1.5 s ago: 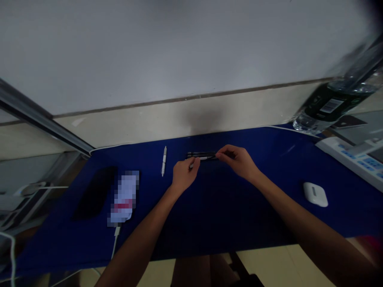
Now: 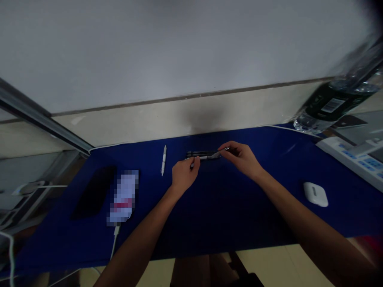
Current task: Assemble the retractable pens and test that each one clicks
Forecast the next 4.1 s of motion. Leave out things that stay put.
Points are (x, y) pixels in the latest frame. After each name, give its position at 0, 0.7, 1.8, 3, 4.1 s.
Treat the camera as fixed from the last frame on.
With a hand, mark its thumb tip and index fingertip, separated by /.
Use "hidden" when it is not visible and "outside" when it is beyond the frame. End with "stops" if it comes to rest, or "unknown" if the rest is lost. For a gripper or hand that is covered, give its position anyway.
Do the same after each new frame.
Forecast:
white retractable pen: (194, 163) (205, 162) (208, 162) (209, 161) (207, 158)
left hand: (199, 158)/(194, 170) (209, 165)/(203, 162) (208, 165)/(207, 161) (208, 168)/(208, 161) (205, 167)/(211, 158)
right hand: (221, 152)/(219, 151) (213, 162)/(209, 159) (211, 163)/(215, 167) (212, 160)/(213, 170) (214, 165)/(209, 156)

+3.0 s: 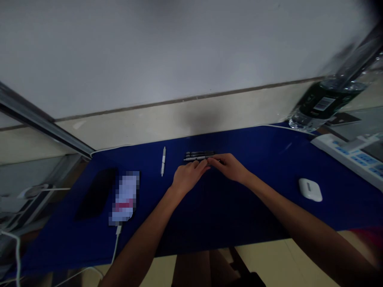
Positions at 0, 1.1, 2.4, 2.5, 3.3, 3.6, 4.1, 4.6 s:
white retractable pen: (207, 160) (204, 158) (235, 148) (235, 147) (234, 147) (235, 146) (233, 151) (233, 151)
right hand: (209, 159)/(211, 169) (211, 164)/(206, 156) (251, 130)/(250, 143) (252, 129)/(250, 142) (248, 129)/(247, 142) (249, 129)/(247, 141) (247, 131)/(245, 143) (247, 131)/(244, 142)

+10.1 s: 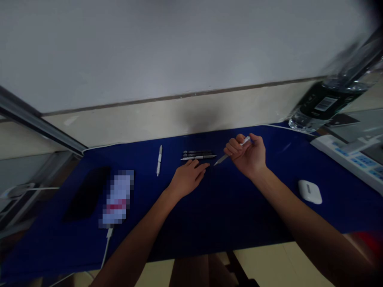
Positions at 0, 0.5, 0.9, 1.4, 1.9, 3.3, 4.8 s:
white retractable pen: (232, 151) (233, 151) (233, 150) (233, 151) (233, 151) (233, 152) (201, 156)
left hand: (204, 171)/(209, 164) (205, 171)/(209, 164) (205, 171)/(209, 164) (204, 171)/(209, 164) (204, 171)/(209, 164) (204, 171)/(209, 164) (194, 157)/(200, 165)
right hand: (249, 131)/(248, 144) (252, 132)/(250, 145) (252, 132)/(251, 147) (250, 133)/(250, 147) (250, 132)/(250, 146) (248, 133)/(248, 146) (208, 161)/(206, 158)

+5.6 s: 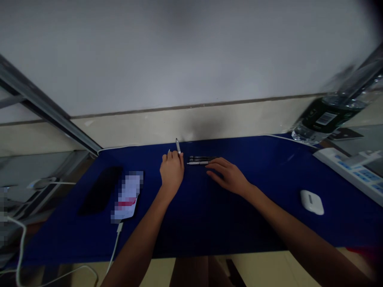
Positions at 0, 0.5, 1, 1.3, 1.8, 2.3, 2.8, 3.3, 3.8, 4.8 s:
white retractable pen: (179, 151) (178, 159) (175, 159) (174, 159) (173, 159) (171, 158) (171, 159) (171, 158) (170, 163) (170, 163)
left hand: (182, 154)/(179, 157) (180, 160)/(177, 164) (176, 159)/(173, 162) (175, 159)/(171, 162) (173, 159)/(169, 163) (172, 159)/(167, 163) (171, 160)/(168, 162) (173, 159)/(169, 162) (195, 161)/(194, 160) (205, 169)/(205, 166)
right hand: (210, 174)/(204, 169) (211, 173)/(206, 171) (210, 174)/(206, 174) (210, 174)/(208, 175) (210, 173)/(210, 176) (210, 174)/(211, 177) (210, 174)/(212, 177) (211, 173)/(210, 174) (215, 167)/(212, 164) (214, 170)/(213, 168)

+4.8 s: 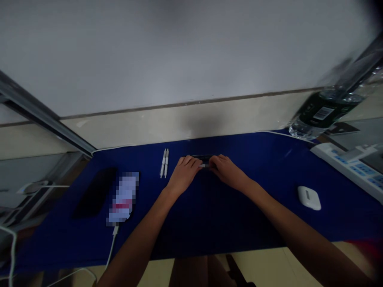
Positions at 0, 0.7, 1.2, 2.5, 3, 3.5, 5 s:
silver retractable pen with dark grip: (203, 166) (206, 167) (206, 168) (204, 166) (205, 166) (206, 165) (191, 165)
left hand: (201, 168)/(202, 165) (204, 169)/(205, 166) (203, 167)/(203, 172) (202, 167)/(201, 163) (202, 167)/(201, 163) (203, 168)/(202, 164) (194, 162)/(194, 166)
right hand: (211, 168)/(210, 167) (212, 168)/(212, 171) (211, 168)/(212, 170) (210, 165)/(211, 169) (210, 164)/(211, 169) (210, 164)/(210, 169) (220, 151)/(219, 153)

